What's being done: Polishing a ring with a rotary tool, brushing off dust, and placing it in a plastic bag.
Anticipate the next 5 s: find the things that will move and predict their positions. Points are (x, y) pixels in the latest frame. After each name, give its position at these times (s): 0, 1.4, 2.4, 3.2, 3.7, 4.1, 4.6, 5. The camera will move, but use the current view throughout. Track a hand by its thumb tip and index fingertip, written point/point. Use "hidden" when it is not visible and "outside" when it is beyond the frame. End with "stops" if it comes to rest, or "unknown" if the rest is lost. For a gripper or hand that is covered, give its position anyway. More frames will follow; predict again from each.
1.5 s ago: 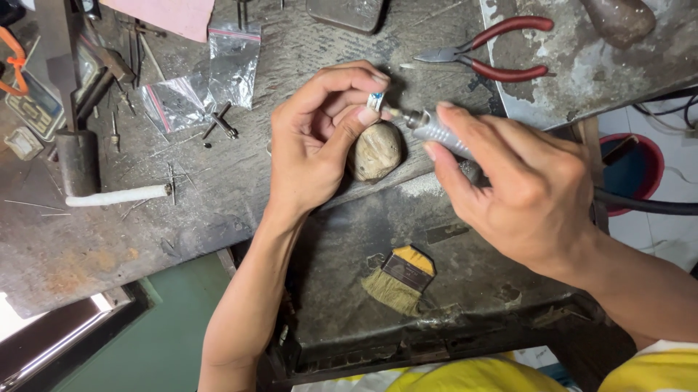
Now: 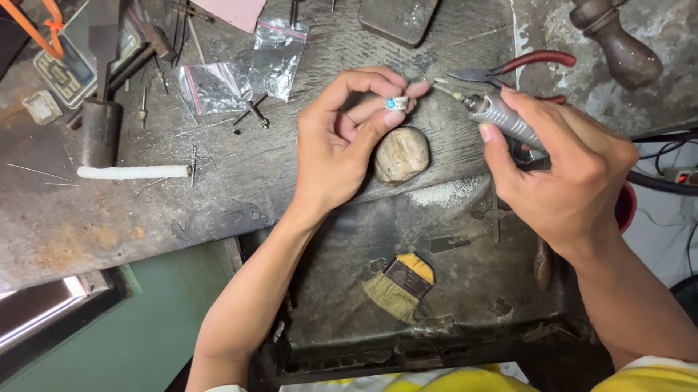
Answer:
silver ring with blue stone: (396, 103) (341, 178) (342, 110) (365, 121) (346, 119) (330, 113) (357, 129) (363, 133)
silver rotary tool handpiece: (504, 118) (454, 109) stops
flat brush with yellow handle: (400, 285) (397, 296) (431, 86) (458, 90) (426, 84) (445, 78) (470, 140) (434, 67)
left hand: (398, 112)/(395, 96) (345, 182)/(325, 144) (354, 121)/(327, 84) (373, 133)/(367, 103) (343, 122)/(345, 108) (321, 118)/(335, 97) (360, 141)/(362, 107) (363, 141)/(359, 103)
right hand: (493, 114)/(506, 95) (411, 311)/(404, 275) (457, 68)/(474, 49) (536, 45)/(481, 59) (487, 58)/(433, 56) (504, 68)/(489, 55) (505, 150)/(541, 110) (498, 50)/(471, 54)

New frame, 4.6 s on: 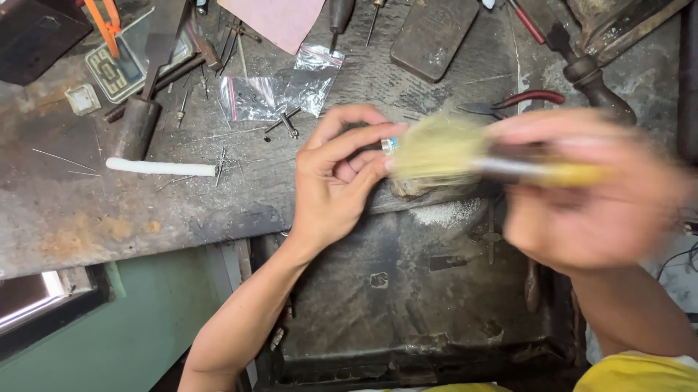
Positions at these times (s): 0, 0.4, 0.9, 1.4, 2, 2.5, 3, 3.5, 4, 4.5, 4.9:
silver ring with blue stone: (390, 145) (394, 149) (399, 148) (413, 152) (416, 148) (401, 139) (408, 148) (430, 170) (433, 168) (447, 171) (460, 152)
flat brush with yellow handle: (491, 161) (458, 100) (522, 47) (524, 55) stops
left hand: (393, 156)/(397, 127) (393, 156)/(393, 123) (395, 156)/(396, 125) (402, 153)/(415, 138) (405, 160)/(411, 134) (402, 152)/(401, 123) (409, 160)/(407, 132) (431, 177)/(431, 157) (431, 174)/(422, 129) (439, 198)/(418, 123) (392, 148)/(380, 155)
right hand: (522, 171)/(558, 137) (516, 91)/(495, 92) (535, 53)/outside (409, 155)/(421, 146) (407, 155)/(434, 147) (403, 163)/(437, 121) (485, 194)/(519, 113) (598, 123)/(491, 59) (634, 112)/(487, 46) (628, 89)/(480, 46) (631, 95)/(485, 76)

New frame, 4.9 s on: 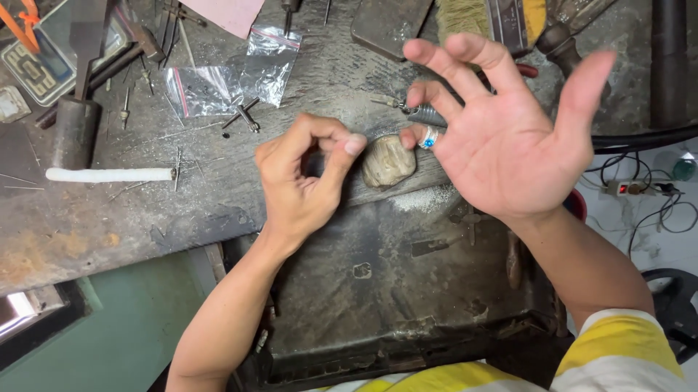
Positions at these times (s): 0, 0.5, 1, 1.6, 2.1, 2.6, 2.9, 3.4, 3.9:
silver ring with blue stone: (429, 138) (427, 144) (415, 175) (365, 154) (270, 142) hidden hidden hidden (263, 147)
plain silver ring: (295, 146) (295, 146) (295, 146) (295, 146) (295, 146) (298, 147) (330, 141) (358, 121) (325, 125)
silver rotary tool handpiece: (430, 113) (430, 113) (430, 113) (430, 113) (430, 113) (430, 113) (430, 113) (538, 27) hidden
left hand: (358, 137)/(346, 145) (361, 142)/(349, 160) (419, 186)/(400, 142) (370, 163)/(330, 116) (272, 150)/(259, 106) (299, 160)/(293, 148) (335, 149)/(330, 144) (361, 130)/(356, 128) (339, 145)/(350, 125)
right hand: (606, 65)/(450, 52) (624, 67)/(441, 38) (612, 71)/(434, 21) (633, 72)/(465, 11) (638, 91)/(501, 10) (547, 83)/(494, 27) (465, 96)/(474, 76) (530, 32)/(548, 26) (550, 6)/(542, 18)

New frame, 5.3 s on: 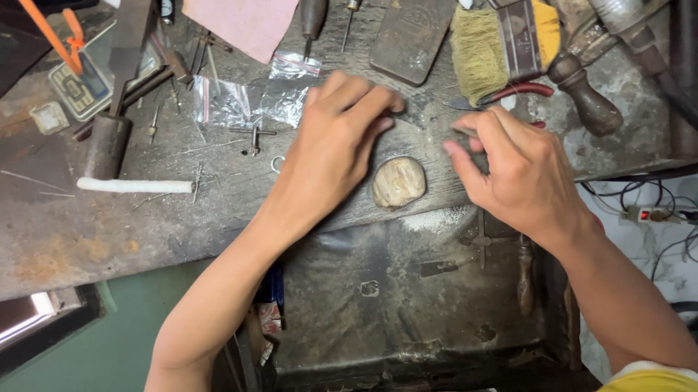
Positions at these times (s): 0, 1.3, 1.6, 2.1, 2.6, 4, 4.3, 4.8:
silver ring with blue stone: (278, 164) (302, 161) (314, 159) (320, 167) (318, 168) (297, 158) (291, 157) (292, 164)
thin metal needle tool: (464, 133) (451, 148) stops
left hand: (393, 117)/(391, 115) (300, 172)/(274, 127) (308, 171)/(285, 127) (310, 175)/(283, 126) (312, 172)/(280, 122) (294, 162)/(277, 124) (291, 162)/(277, 122) (294, 168)/(281, 122)
right hand: (455, 139)/(462, 133) (452, 137)/(448, 130) stops

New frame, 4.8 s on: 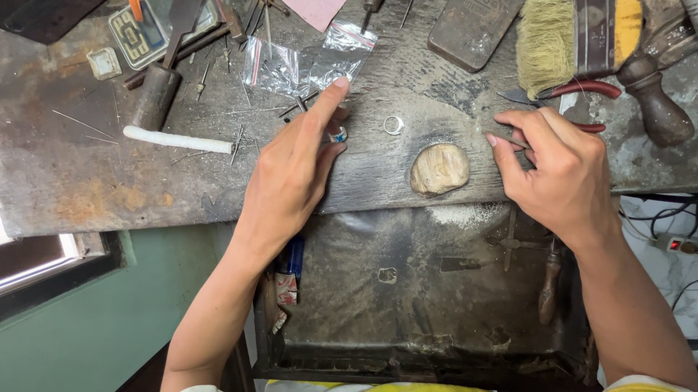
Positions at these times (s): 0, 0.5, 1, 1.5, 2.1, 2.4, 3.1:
silver ring with blue stone: (338, 135) (314, 141) (318, 141) (318, 141) (318, 141) (318, 141) hidden
small clear zip bag: (273, 66) (273, 66) (273, 66) (267, 64) (276, 62) (307, 50) (464, 81)
thin metal needle tool: (505, 138) (505, 139) (507, 140) (511, 115) (480, 138) stops
left hand: (340, 139)/(340, 87) (325, 152)/(307, 89) (266, 80)/(238, 45) (241, 69)/(236, 34) (245, 70)/(233, 23) (299, 65)/(284, 1) (419, 84)/(419, 46)
right hand: (498, 132)/(499, 120) (497, 133)/(499, 121) (497, 132)/(499, 120) (505, 123)/(514, 107) (495, 133)/(488, 134) (455, 101)/(453, 71) (492, 63)/(487, 58)

